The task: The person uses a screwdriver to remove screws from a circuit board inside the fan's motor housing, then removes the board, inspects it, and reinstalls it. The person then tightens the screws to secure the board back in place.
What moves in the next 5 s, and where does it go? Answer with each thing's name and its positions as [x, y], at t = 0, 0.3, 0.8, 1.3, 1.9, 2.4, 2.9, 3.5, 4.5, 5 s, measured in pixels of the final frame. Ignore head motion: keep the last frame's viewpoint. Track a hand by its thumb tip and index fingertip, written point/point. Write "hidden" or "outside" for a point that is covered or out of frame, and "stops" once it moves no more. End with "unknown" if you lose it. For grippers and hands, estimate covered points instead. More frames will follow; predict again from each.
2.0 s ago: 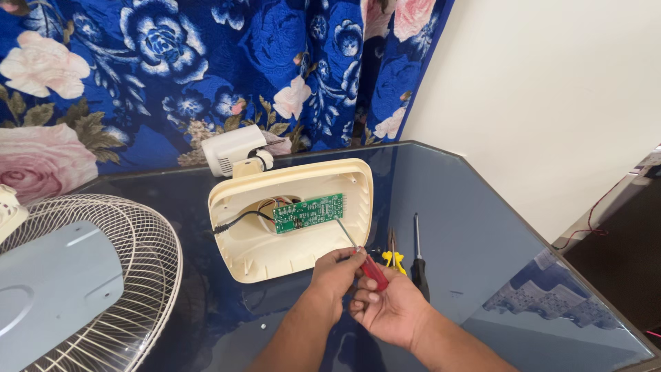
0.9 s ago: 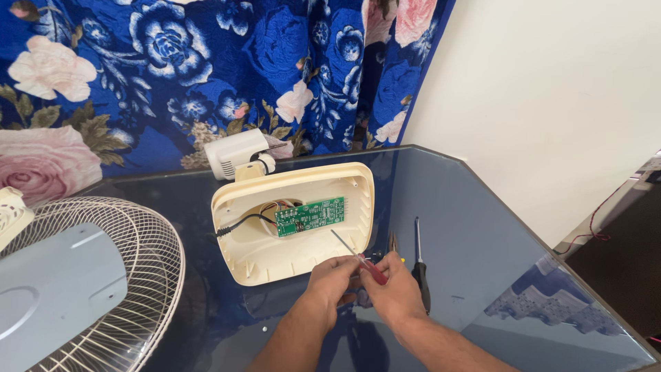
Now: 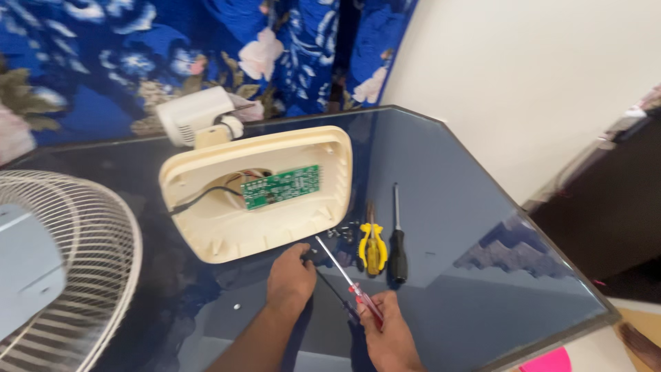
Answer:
red-handled screwdriver: [353, 287] [359, 284] [335, 287] [317, 298] [317, 297] [292, 251] [291, 236] [292, 240] [292, 236] [288, 227]
left hand: [309, 262]/[306, 247] [308, 270]/[313, 253] [271, 303]/[278, 298] [222, 323]/[228, 305] [216, 326]/[228, 314] [249, 246]/[246, 250] [277, 202]/[272, 194] [278, 206]/[271, 195] [274, 200]/[272, 192] [281, 202]/[274, 193]
right hand: [363, 308]/[371, 307] [366, 306]/[376, 306] [342, 304]/[351, 305] [325, 317]/[334, 317] [323, 313]/[330, 318] [299, 268]/[297, 274] [300, 248]/[292, 252] [299, 251]/[293, 257] [296, 228]/[271, 243] [288, 232]/[281, 253]

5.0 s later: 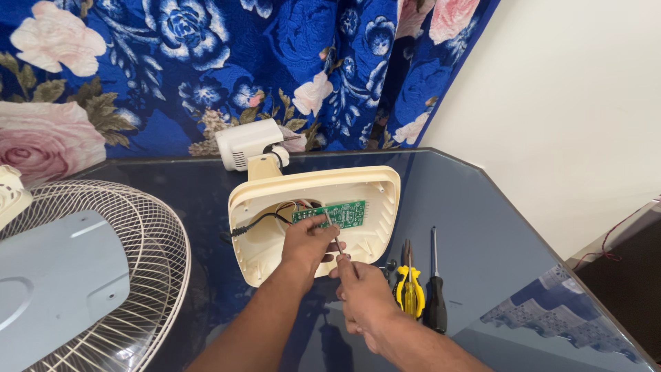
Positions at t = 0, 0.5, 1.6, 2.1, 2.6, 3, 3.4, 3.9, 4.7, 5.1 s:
left hand: [337, 228]/[329, 219] [334, 226]/[334, 227] [337, 231]/[339, 236] stops
right hand: [344, 258]/[333, 278] [332, 257]/[351, 266] [361, 265]/[337, 278] [346, 264]/[344, 285] [341, 283]/[354, 256] [339, 278]/[361, 260] [370, 267]/[350, 284] [363, 261]/[340, 269] [347, 251]/[358, 269] [340, 263]/[357, 255]

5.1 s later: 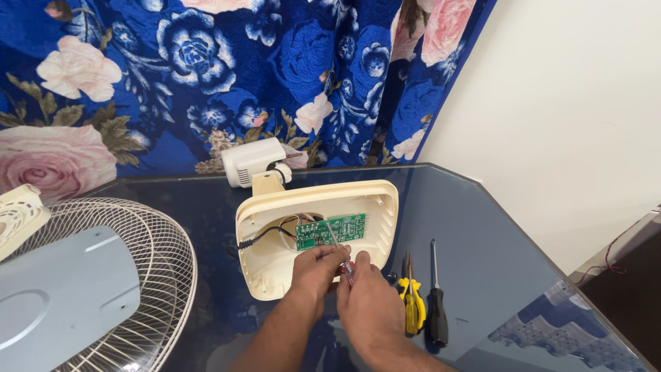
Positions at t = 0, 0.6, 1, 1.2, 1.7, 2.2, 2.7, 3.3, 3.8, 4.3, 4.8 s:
right hand: [343, 278]/[360, 269] [381, 278]/[350, 295] [363, 276]/[343, 280] [362, 274]/[346, 283] [355, 269]/[350, 289] [342, 282]/[361, 277] [378, 272]/[354, 288] [365, 278]/[342, 284] [361, 273]/[344, 289] [340, 277]/[352, 287] [340, 286]/[362, 277]

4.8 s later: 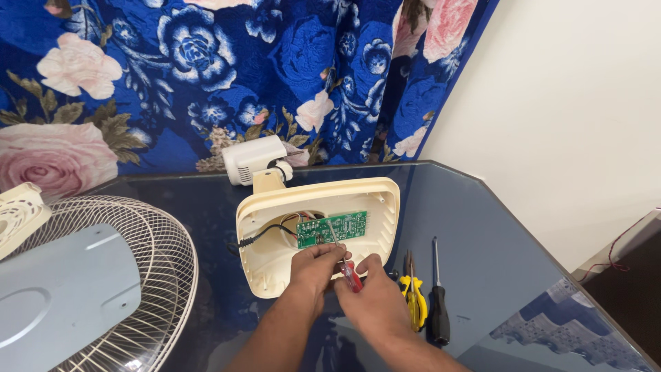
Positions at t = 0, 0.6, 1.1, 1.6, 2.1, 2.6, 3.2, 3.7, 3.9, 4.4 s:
right hand: [340, 283]/[363, 274] [374, 285]/[347, 292] [363, 273]/[348, 288] [349, 277]/[356, 287] [346, 285]/[365, 280] [370, 279]/[353, 300] [360, 272]/[344, 284] [345, 280]/[356, 285] [347, 282]/[367, 278] [377, 256]/[354, 282]

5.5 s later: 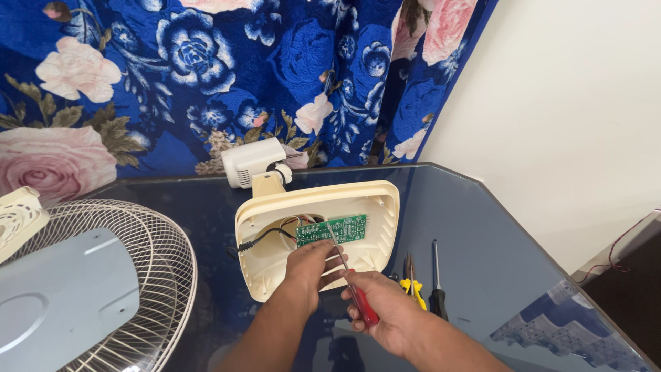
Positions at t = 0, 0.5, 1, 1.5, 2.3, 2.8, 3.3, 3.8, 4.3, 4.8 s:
red-handled screwdriver: [348, 272] [351, 274] [350, 276] [361, 325] outside outside [339, 368] [336, 298] [339, 281] [341, 280]
left hand: [328, 243]/[333, 245] [329, 223]/[328, 229] [329, 226]/[331, 230] [323, 276]/[322, 279] [254, 346]/[257, 345] [259, 346]/[258, 346] [249, 339]/[252, 345] [323, 282]/[323, 286] [337, 272]/[334, 271] [340, 272]/[335, 268]
right hand: [347, 274]/[350, 281] [346, 281]/[357, 280] [343, 282]/[355, 281] [354, 338]/[365, 326] outside outside outside [331, 303]/[335, 309] [338, 291]/[337, 300] [342, 290]/[340, 301]

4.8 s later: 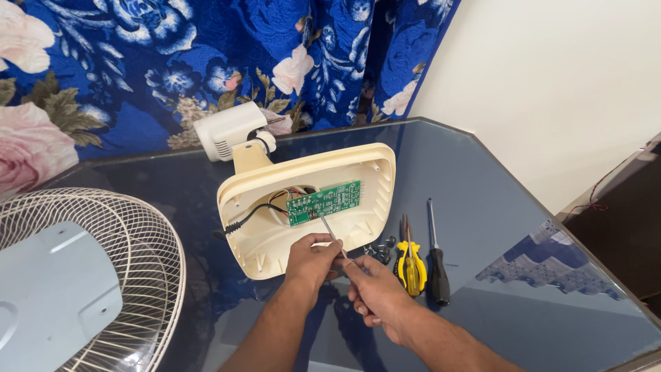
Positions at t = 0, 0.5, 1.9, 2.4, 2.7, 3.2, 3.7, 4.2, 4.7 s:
right hand: [346, 263]/[344, 274] [348, 264]/[348, 274] [354, 264]/[340, 276] [348, 268]/[341, 278] [342, 267]/[344, 282] [342, 280]/[354, 277] [366, 264]/[350, 286] [363, 267]/[341, 285] [356, 262]/[348, 287]

